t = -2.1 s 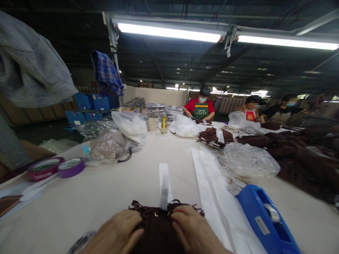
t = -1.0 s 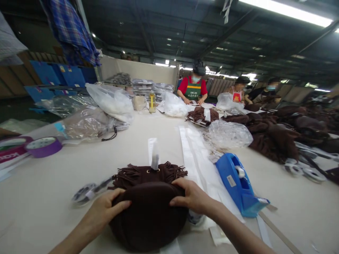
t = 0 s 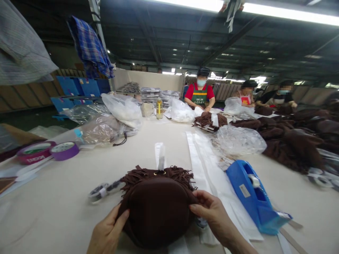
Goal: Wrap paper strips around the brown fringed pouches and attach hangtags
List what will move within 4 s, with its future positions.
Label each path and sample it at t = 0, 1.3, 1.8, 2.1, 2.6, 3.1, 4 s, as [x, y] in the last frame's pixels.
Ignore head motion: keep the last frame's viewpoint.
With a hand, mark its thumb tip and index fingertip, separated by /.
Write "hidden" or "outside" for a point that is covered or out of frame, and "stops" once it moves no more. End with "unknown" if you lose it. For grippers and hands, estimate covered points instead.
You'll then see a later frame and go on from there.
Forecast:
brown fringed pouch: [158, 207] [154, 201] [153, 202] [153, 202] [152, 197] stops
coiled strap wrapped in paper: [201, 223] [201, 223] [201, 223] [201, 223] hidden hidden [190, 210]
left hand: [129, 207]/[130, 199] [125, 208]/[126, 202] [126, 214]/[119, 213] [123, 214]/[117, 210] [122, 210]/[115, 214] [153, 205]/[152, 207] [153, 234]/[158, 225]
right hand: [190, 206]/[191, 197] [178, 196]/[182, 191] [178, 204]/[181, 196] [179, 205]/[186, 196] [181, 203]/[177, 204] [180, 204]/[176, 202] [189, 215]/[182, 197]

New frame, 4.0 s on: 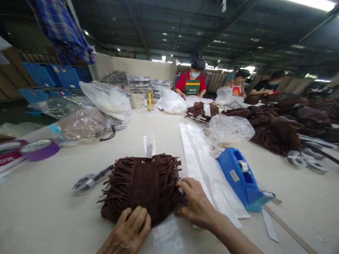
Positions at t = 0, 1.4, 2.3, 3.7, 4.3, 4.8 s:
brown fringed pouch: [143, 189] [143, 189] [145, 187] [145, 182] [145, 182] [150, 186]
coiled strap wrapped in paper: [184, 201] [177, 140] stops
right hand: [183, 204]/[176, 188] [177, 203]/[173, 203] [162, 218]/[156, 216] [150, 237]/[143, 226] unknown

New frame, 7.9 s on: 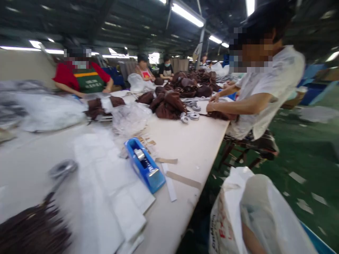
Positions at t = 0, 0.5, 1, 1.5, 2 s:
brown fringed pouch: [29, 231] outside outside outside outside

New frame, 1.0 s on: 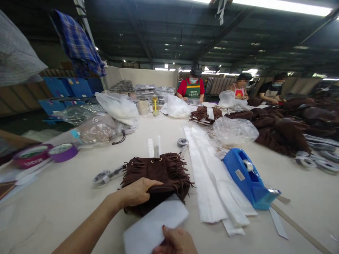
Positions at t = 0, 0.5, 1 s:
white padding sheet: [156, 224] [177, 203] [177, 207]
left hand: [145, 197]/[170, 186] [151, 208]/[166, 191] [150, 208]/[166, 193]
right hand: [161, 224]/[161, 231] [159, 203]/[163, 204] [186, 238]/[182, 234]

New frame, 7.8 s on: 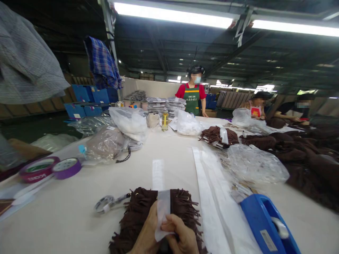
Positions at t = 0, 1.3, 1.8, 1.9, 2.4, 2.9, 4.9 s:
brown fringed pouch: [158, 220] [164, 228] [161, 233] [160, 232] [160, 239] [159, 245] [158, 240]
white paper strip: [164, 210] [164, 226] [163, 222] [163, 220] [163, 225] [162, 231] [161, 240]
left hand: [162, 218]/[168, 208] [153, 228]/[159, 203] outside outside outside outside outside

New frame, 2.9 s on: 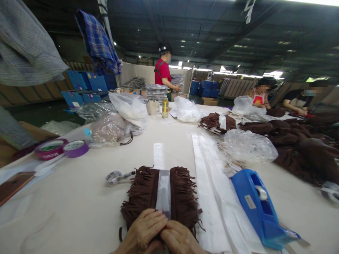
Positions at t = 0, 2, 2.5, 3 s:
left hand: [163, 245]/[167, 219] [158, 239]/[167, 226] [157, 229]/[153, 206] unknown

